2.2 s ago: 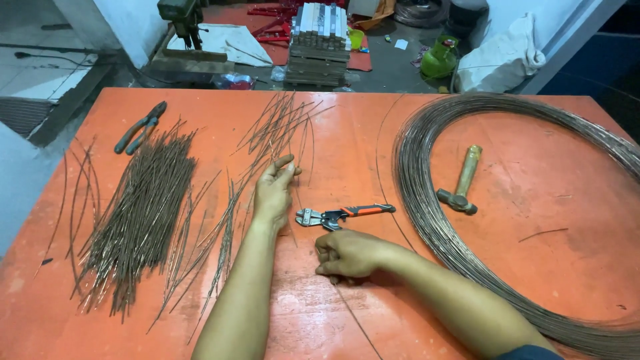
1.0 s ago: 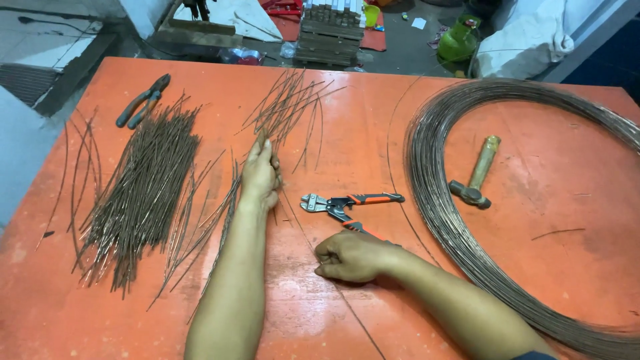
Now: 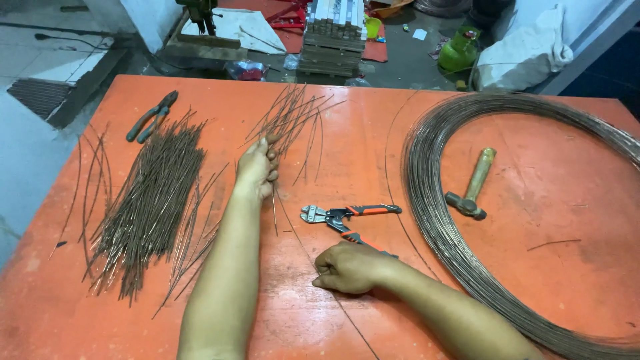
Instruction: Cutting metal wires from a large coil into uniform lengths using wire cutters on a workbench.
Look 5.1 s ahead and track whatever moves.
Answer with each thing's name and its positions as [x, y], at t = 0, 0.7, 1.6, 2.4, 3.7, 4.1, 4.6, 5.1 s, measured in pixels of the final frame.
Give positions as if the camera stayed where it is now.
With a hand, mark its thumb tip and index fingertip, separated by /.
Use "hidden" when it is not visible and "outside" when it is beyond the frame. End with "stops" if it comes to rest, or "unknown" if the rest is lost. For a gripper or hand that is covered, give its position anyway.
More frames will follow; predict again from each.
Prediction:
orange and black bolt cutters: [341, 218] [341, 218] [340, 208] [322, 211] [323, 213] [322, 215] [330, 194] [331, 174]
long wire strand from the coil: [318, 272] [320, 276] [315, 279] [312, 274] [313, 276] [316, 285] [329, 284] [330, 285]
short straight guide wire: [273, 182] [271, 187] [267, 177] [266, 165] [269, 167] [269, 174] [275, 208] [296, 223]
left hand: [261, 139]/[276, 136] [261, 148]/[269, 145] [260, 134]/[271, 129] [262, 120]/[275, 117] [270, 122]/[281, 119] [266, 126]/[275, 122] [273, 180]/[280, 176] [294, 192]/[306, 189]
right hand: [317, 282]/[336, 279] [323, 258]/[338, 257] [353, 218]/[350, 209] [335, 223]/[320, 208] [335, 227]/[329, 213] [336, 230]/[330, 212] [345, 215]/[340, 200] [343, 198]/[345, 189]

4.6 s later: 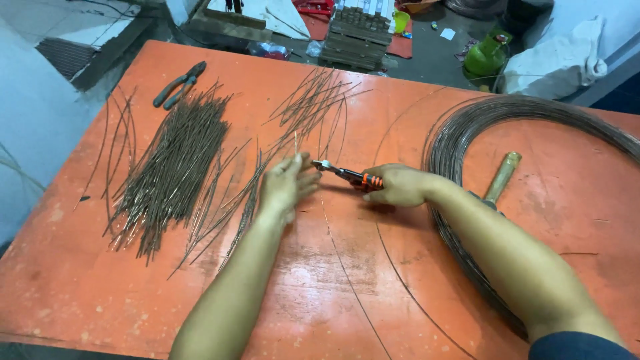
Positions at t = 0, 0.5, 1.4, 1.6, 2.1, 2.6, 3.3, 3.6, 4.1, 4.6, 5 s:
orange and black bolt cutters: [353, 177] [355, 157] [353, 163] [356, 169] [347, 193] [345, 192] [341, 192] [346, 186] [355, 149] [350, 152] [349, 152]
long wire strand from the coil: [342, 265] [343, 266] [331, 267] [341, 269] [333, 258] [335, 255] [332, 255] [345, 261] [357, 245] [330, 256] [328, 255]
short straight guide wire: [296, 185] [315, 202] [307, 202] [299, 186] [286, 145] [288, 146] [291, 146] [279, 145] [320, 197] [309, 197] [309, 190]
left hand: [297, 157]/[304, 154] [317, 171]/[328, 170] [307, 172]/[318, 170] [291, 154]/[302, 150] [276, 100]/[288, 98] [278, 103]/[291, 101] [284, 103]/[297, 101] [266, 107]/[278, 104] [321, 168]/[333, 168] [311, 162]/[324, 164] [310, 158]/[323, 161]
right hand: [366, 199]/[361, 184] [364, 182]/[366, 175] [358, 186]/[366, 182] [367, 191]/[375, 187] [361, 213]/[363, 206] [358, 213]/[361, 205] [353, 211]/[356, 204] [358, 207]/[359, 198] [364, 172]/[372, 166] [358, 176]/[366, 170] [356, 173]/[362, 169]

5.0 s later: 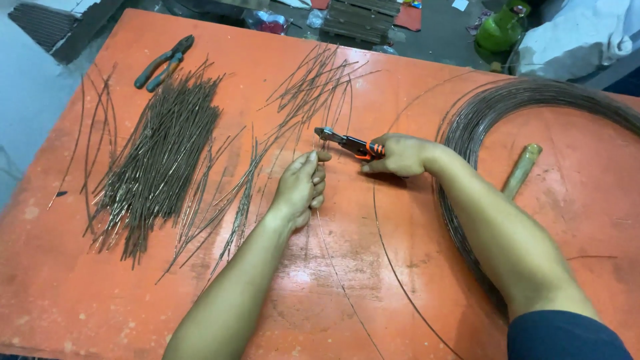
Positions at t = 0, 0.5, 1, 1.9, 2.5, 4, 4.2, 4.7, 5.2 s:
orange and black bolt cutters: [356, 147] [356, 145] [357, 171] [347, 190] [344, 185] [349, 144] [348, 145] [355, 139] [349, 176]
long wire strand from the coil: [331, 260] [331, 263] [329, 267] [340, 258] [337, 263] [327, 261] [328, 264] [329, 276] [330, 269]
short straight guide wire: [311, 190] [313, 190] [287, 149] [290, 139] [277, 141] [306, 192] [307, 193] [302, 182] [283, 142]
left hand: [312, 154]/[327, 157] [314, 156]/[327, 158] [276, 106]/[291, 111] [279, 83]/[292, 86] [258, 95]/[274, 94] [305, 153]/[318, 158] [304, 154]/[319, 160] [299, 142]/[311, 149] [273, 94]/[286, 100]
right hand: [363, 170]/[370, 165] [360, 168]/[370, 166] [374, 196]/[375, 187] [361, 214]/[370, 206] [360, 209]/[362, 199] [357, 167]/[365, 165] [354, 166]/[365, 165] [356, 163]/[366, 165] [365, 199]/[371, 192]

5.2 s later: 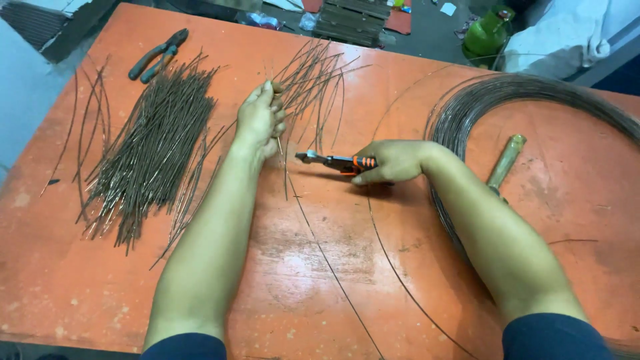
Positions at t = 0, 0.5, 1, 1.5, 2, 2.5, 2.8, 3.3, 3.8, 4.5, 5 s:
orange and black bolt cutters: [342, 163] [337, 176] [334, 177] [343, 154] [341, 137] [339, 135] [338, 135] [339, 134] [335, 189] [338, 177] [327, 186]
long wire strand from the coil: [324, 255] [329, 248] [326, 248] [334, 248] [322, 248] [314, 245] [315, 252] [319, 259] [320, 255] [327, 261] [317, 260]
short straight guide wire: [277, 130] [278, 126] [282, 129] [275, 167] [297, 185] [298, 178] [295, 178] [295, 174] [266, 118] [286, 144] [278, 142]
left hand: [267, 82]/[280, 88] [266, 72]/[280, 77] [268, 76]/[283, 80] [267, 125]/[282, 124] [298, 147]/[312, 151] [295, 143]/[306, 150] [294, 142]/[304, 150] [289, 139]/[300, 146] [254, 71]/[269, 79] [286, 115]/[301, 120] [269, 113]/[284, 120]
right hand: [357, 184]/[363, 179] [350, 196]/[357, 191] [346, 196]/[349, 190] [352, 176]/[355, 168] [348, 159]/[357, 155] [345, 156]/[353, 154] [343, 157]/[354, 155] [343, 154]/[352, 154] [349, 208]/[354, 201] [348, 194]/[345, 184] [341, 204]/[345, 200]

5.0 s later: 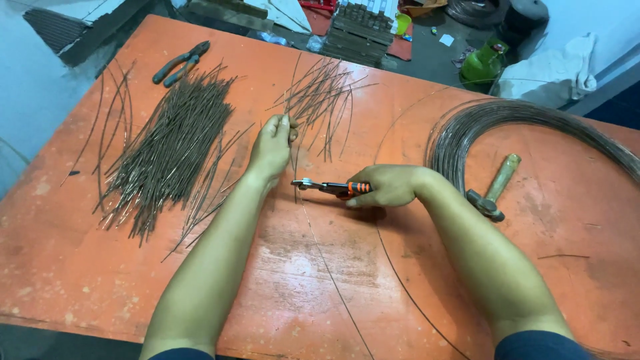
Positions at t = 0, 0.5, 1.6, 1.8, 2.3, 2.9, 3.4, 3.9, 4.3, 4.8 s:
orange and black bolt cutters: [336, 188] [332, 188] [341, 163] [340, 165] [338, 167] [336, 170] [326, 179] [316, 158] [282, 134] [268, 135]
long wire strand from the coil: [323, 260] [321, 261] [329, 257] [328, 260] [326, 262] [332, 263] [341, 267] [334, 270] [311, 251] [303, 252]
short straight guide wire: [290, 146] [279, 148] [301, 178] [301, 179] [297, 179] [294, 178] [290, 151] [264, 149] [154, 185] [117, 196]
thin curved wire piece: hidden hidden hidden hidden hidden [291, 100] [264, 82] [250, 74] [121, 110] hidden
left hand: [283, 119]/[297, 126] [277, 118]/[291, 122] [301, 133]/[307, 140] [308, 139]/[309, 143] [303, 143]/[306, 147] [296, 139]/[301, 143] [276, 107]/[281, 110] [260, 112]/[264, 116] [150, 140]/[156, 145] [120, 154]/[120, 158]
right hand: [349, 205]/[353, 202] [344, 204]/[347, 204] [347, 184]/[352, 179] [346, 183]/[351, 177] [345, 184]/[347, 179] [345, 187]/[348, 179] [324, 211]/[330, 212] [307, 190]/[311, 189] [279, 167]/[284, 166] [266, 167]/[272, 166]

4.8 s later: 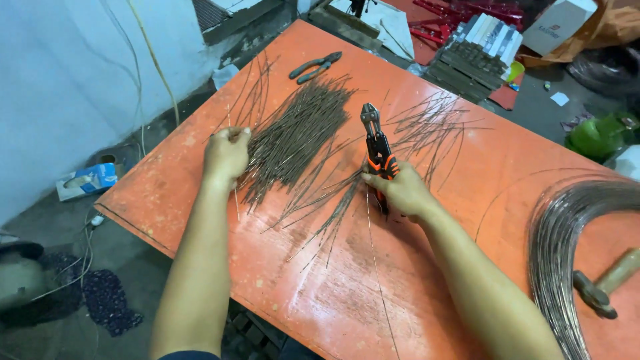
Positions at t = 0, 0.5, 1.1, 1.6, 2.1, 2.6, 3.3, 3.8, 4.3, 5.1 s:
orange and black bolt cutters: [378, 150] [415, 166] [423, 185] [445, 196] [447, 224] [439, 231] [441, 226] [476, 181] [467, 183] [462, 182]
long wire strand from the coil: [376, 270] [391, 277] [405, 280] [390, 264] [396, 275] [397, 279] [404, 287] [413, 268] [400, 266] [398, 270]
short straight guide wire: [233, 165] [350, 172] [408, 175] [401, 172] [405, 166] [404, 161] [398, 157] [417, 194] [411, 202] [413, 202]
left hand: [249, 131]/[245, 133] [363, 141]/[373, 141] [433, 156]/[430, 151] [417, 144]/[424, 146] [417, 136]/[425, 137] [415, 128]/[423, 129] [404, 122]/[409, 121] [428, 164]/[431, 165] [426, 173]/[432, 176] [427, 173]/[436, 177]
right hand: [366, 179]/[370, 179] [395, 188]/[399, 191] [410, 213]/[414, 211] [440, 224]/[443, 224] [459, 248]/[452, 238] [452, 249]/[445, 243] [452, 248]/[448, 238] [471, 204]/[475, 202] [469, 207]/[469, 204] [462, 204]/[467, 205]

